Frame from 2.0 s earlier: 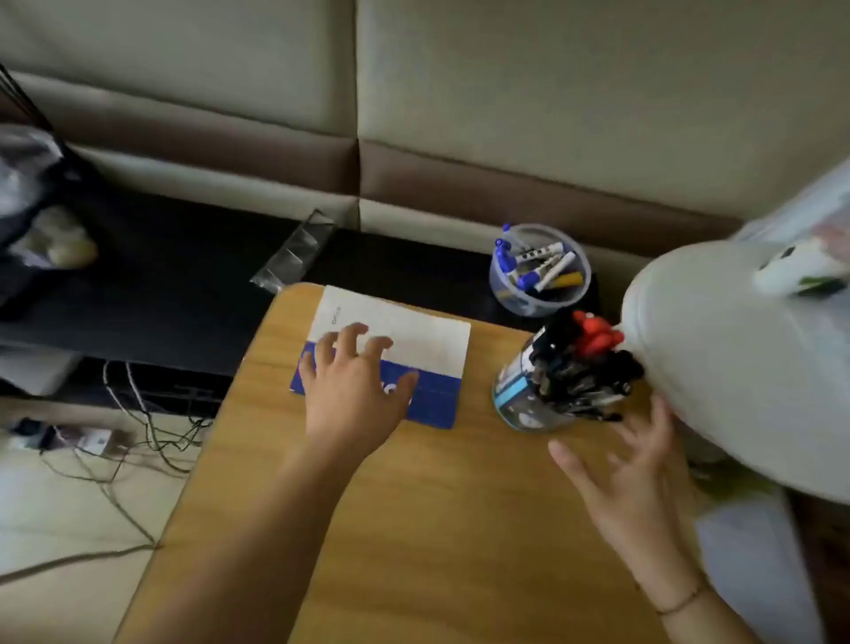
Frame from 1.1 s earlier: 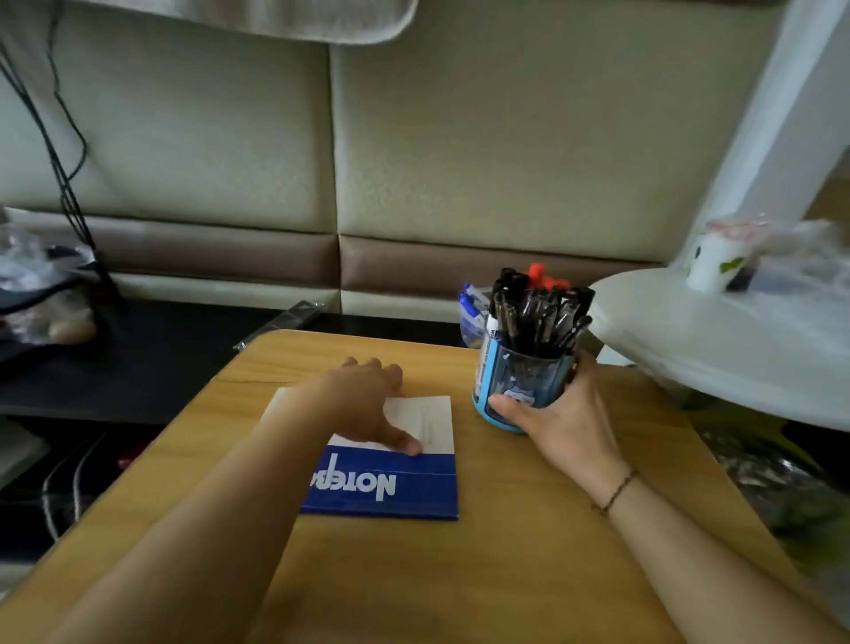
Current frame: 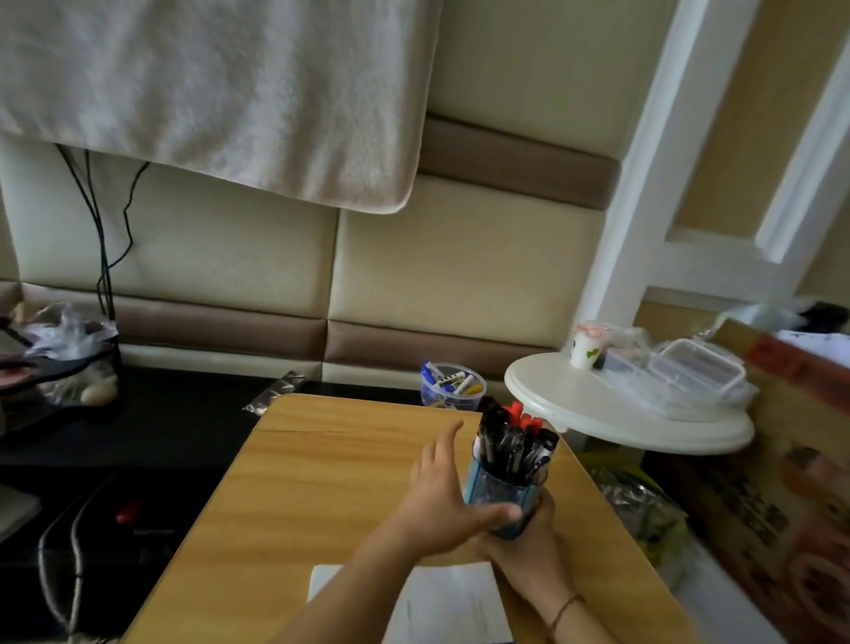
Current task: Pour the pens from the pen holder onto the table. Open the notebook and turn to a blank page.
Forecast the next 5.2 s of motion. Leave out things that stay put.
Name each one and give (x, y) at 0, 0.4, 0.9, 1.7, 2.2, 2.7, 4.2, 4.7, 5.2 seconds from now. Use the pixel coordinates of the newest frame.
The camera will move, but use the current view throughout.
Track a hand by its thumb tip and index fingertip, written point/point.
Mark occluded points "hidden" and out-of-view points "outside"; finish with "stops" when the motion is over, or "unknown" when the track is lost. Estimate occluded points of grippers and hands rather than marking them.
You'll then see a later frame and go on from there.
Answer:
blue pen holder: (505, 497) (480, 478) (455, 464) (507, 422) (544, 437) (573, 444) (516, 392) (500, 412) (498, 413)
bunch of pens and markers: (514, 441) (426, 445) (394, 465) (421, 473) (433, 491) (437, 496) (472, 501) (472, 501) (446, 502)
black-capped whiteboard marker: hidden hidden hidden (422, 496) (426, 523) (422, 539) stops
left hand: (524, 515)/(463, 417) (393, 407)/(389, 380) (420, 485)/(407, 428) (403, 509)/(399, 442) (409, 524)/(409, 446) (457, 489)/(436, 448) (529, 391)/(488, 360) (506, 416)/(477, 380) (465, 458)/(466, 453)
right hand: (463, 526)/(520, 479) (475, 521)/(489, 443) (464, 496)/(483, 410) (524, 407)/(521, 395) (564, 415)/(555, 408) (598, 423)/(584, 416) (568, 411)/(552, 415) (557, 435)/(551, 436) (504, 479)/(502, 456)

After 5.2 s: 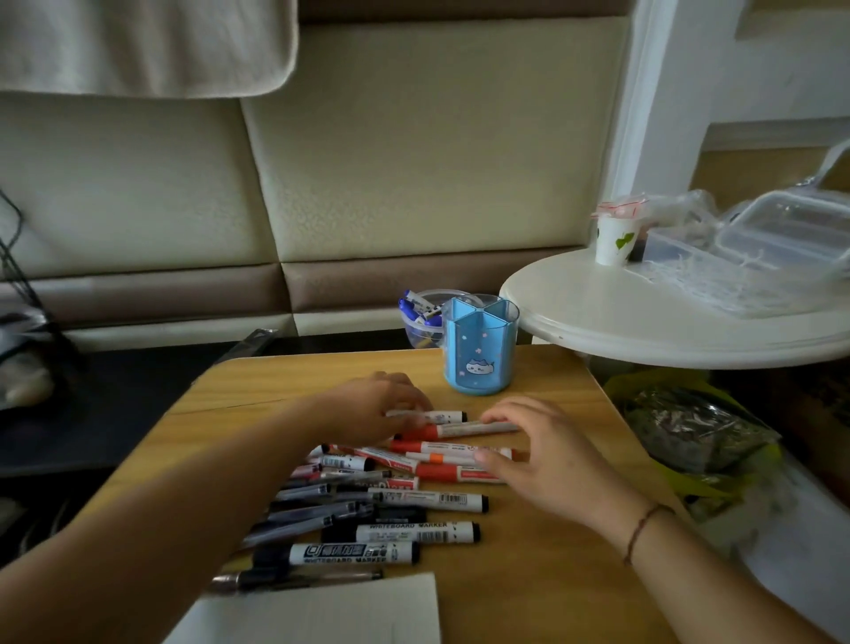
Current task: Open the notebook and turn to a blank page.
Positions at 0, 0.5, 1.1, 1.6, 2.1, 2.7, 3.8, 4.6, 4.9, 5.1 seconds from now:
blue and white notebook: (319, 613) (319, 613) outside outside outside outside outside outside outside outside
bunch of pens and markers: (385, 489) (340, 497) (355, 480) stops
left hand: (427, 418)/(435, 408) (314, 459)/(335, 421) outside/(205, 637) outside outside outside outside/(26, 616) outside/(185, 616) outside/(173, 610) outside/(180, 614)
right hand: (469, 448)/(471, 411) (385, 511)/(377, 488) outside outside unknown

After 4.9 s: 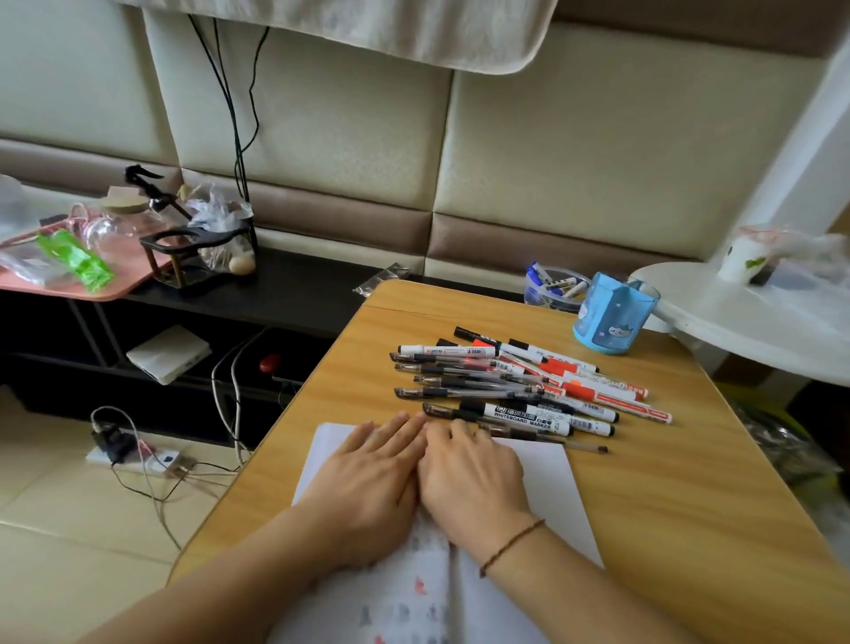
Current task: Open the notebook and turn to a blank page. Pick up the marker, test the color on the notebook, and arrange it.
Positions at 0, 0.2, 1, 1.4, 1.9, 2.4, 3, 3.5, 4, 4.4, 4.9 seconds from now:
blue and white notebook: (445, 544) (449, 550) (500, 467) stops
black-capped whiteboard marker: (517, 416) (517, 416) (517, 416) (509, 418) (596, 444) (611, 447) (562, 449) (566, 446) (577, 433) (572, 422) (555, 417)
left hand: (414, 471)/(435, 410) (421, 476)/(435, 414) (476, 534)/(455, 512) (538, 448)/(496, 453) (542, 446)/(537, 441) (536, 456)/(524, 424) (473, 457)/(488, 448) (475, 458)/(493, 442) (483, 428)/(504, 411) (486, 427)/(511, 377) (499, 420)/(531, 377)
right hand: (428, 437)/(429, 422) (429, 514)/(440, 511) (539, 406)/(542, 404) (532, 415)/(547, 420) (564, 428)/(557, 433) (559, 433)/(566, 448) (509, 442)/(533, 462) (506, 440)/(534, 463) (529, 430)/(541, 437) (565, 423)/(550, 424) (552, 419)/(534, 416)

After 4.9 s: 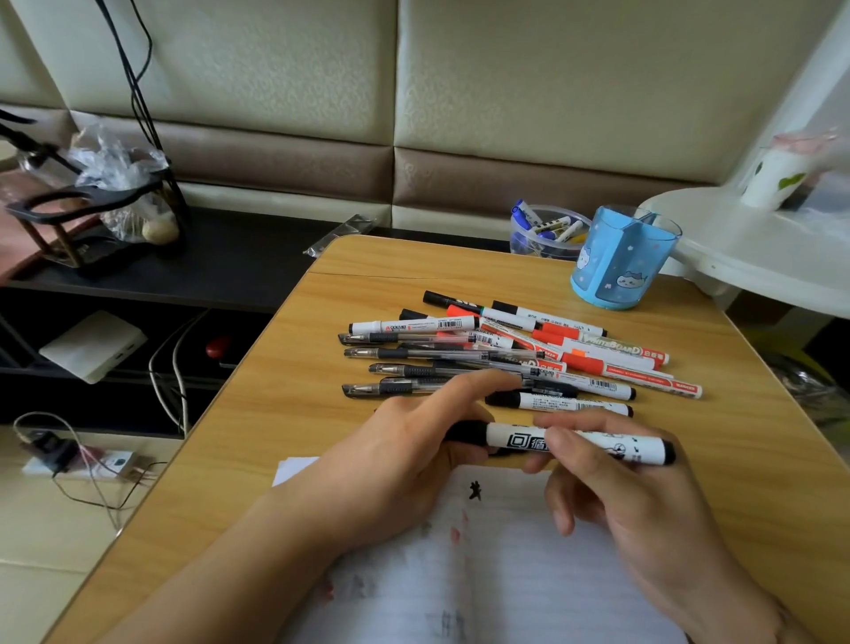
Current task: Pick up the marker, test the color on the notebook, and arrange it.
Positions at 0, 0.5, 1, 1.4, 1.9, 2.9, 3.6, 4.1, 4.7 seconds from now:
black-capped whiteboard marker: (560, 442) (666, 408) (726, 485) (729, 501) stops
red-capped marker: (632, 374) (632, 374) (632, 374) (630, 374) (572, 404) (589, 495) (594, 470) (578, 474) (599, 462)
left hand: (478, 432)/(520, 370) (510, 480)/(517, 360) (472, 431)/(490, 433) (477, 438)/(490, 431) (523, 434)/(506, 358) (553, 495)/(533, 503) (495, 567)/(474, 464) (493, 554)/(480, 459) (494, 543)/(500, 437)
right hand: (556, 442)/(528, 426) (681, 399)/(612, 381) (705, 525)/(680, 463) (688, 400)/(682, 378) (660, 412)/(652, 384) (534, 461)/(562, 491) (515, 456)/(546, 477) (506, 455)/(544, 490) (513, 438)/(555, 477)

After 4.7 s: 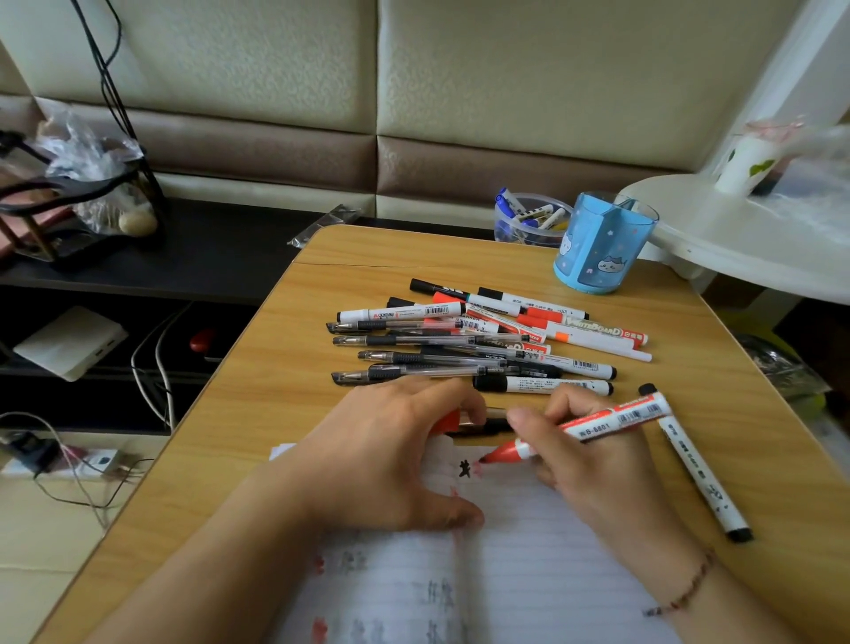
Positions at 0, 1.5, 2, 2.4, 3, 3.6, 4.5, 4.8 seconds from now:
black-capped whiteboard marker: (695, 462) (695, 462) (714, 452) (727, 446) (738, 457) stops
red-capped marker: (580, 429) (620, 436) (717, 459) (732, 433) (733, 464) stops
black-capped whiteboard marker: (533, 303) (533, 303) (533, 303) (533, 303) (533, 303) (533, 303) (541, 368) (569, 446)
left hand: (483, 515)/(487, 415) (500, 408)/(505, 396) (489, 427)/(501, 384) (485, 425)/(498, 401) (487, 423)/(498, 404) (485, 419)/(493, 407) (502, 396)/(483, 321) (516, 433)/(511, 442)
right hand: (500, 416)/(540, 450) (538, 421)/(516, 408) (715, 490)/(647, 429) (702, 463)/(687, 423) (633, 341)/(622, 320) (634, 322)/(621, 315) (565, 356)/(551, 355) (514, 442)/(526, 445)

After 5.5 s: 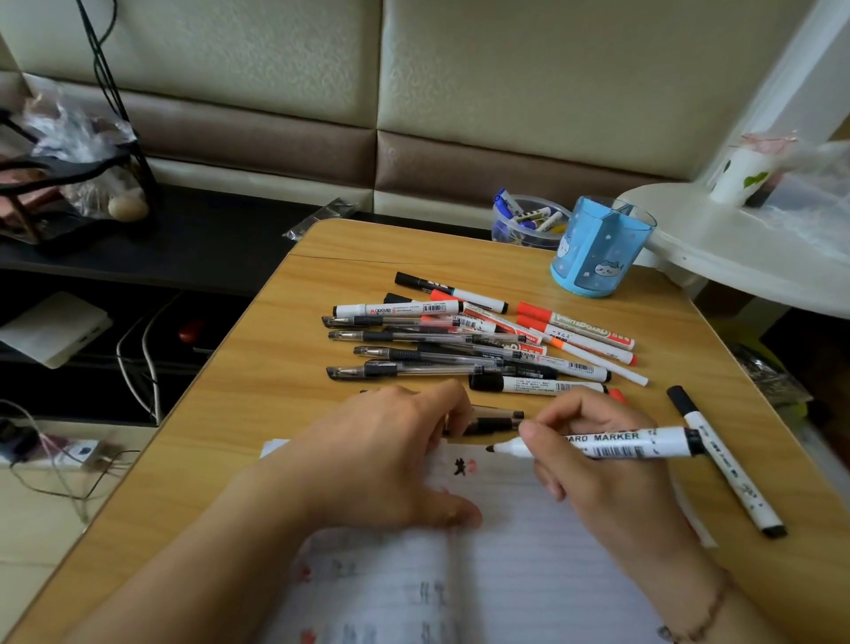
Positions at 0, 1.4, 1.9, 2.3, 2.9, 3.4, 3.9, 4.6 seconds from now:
black-capped whiteboard marker: (726, 462) (726, 462) (726, 462) (726, 462) (734, 454) (742, 445) (795, 519) (795, 519)
black-capped whiteboard marker: (598, 445) (611, 445) (572, 432) (578, 442) (725, 432) (690, 447) (746, 493) hidden
red-capped marker with pale label: (575, 325) (575, 325) (575, 325) (575, 325) (575, 325) (575, 325) (575, 325) (557, 321)
left hand: (479, 522)/(459, 434) (452, 412)/(489, 348) (478, 420)/(493, 390) (474, 420)/(489, 411) (486, 421)/(495, 366) (481, 419)/(494, 379) (476, 417)/(490, 383) (488, 396)/(478, 313)
right hand: (522, 424)/(537, 446) (538, 424)/(543, 429) (560, 421)/(530, 422) (547, 426)/(525, 420) (692, 480)/(668, 404) (639, 454)/(651, 410) (663, 375)/(668, 352) (616, 329)/(605, 313)

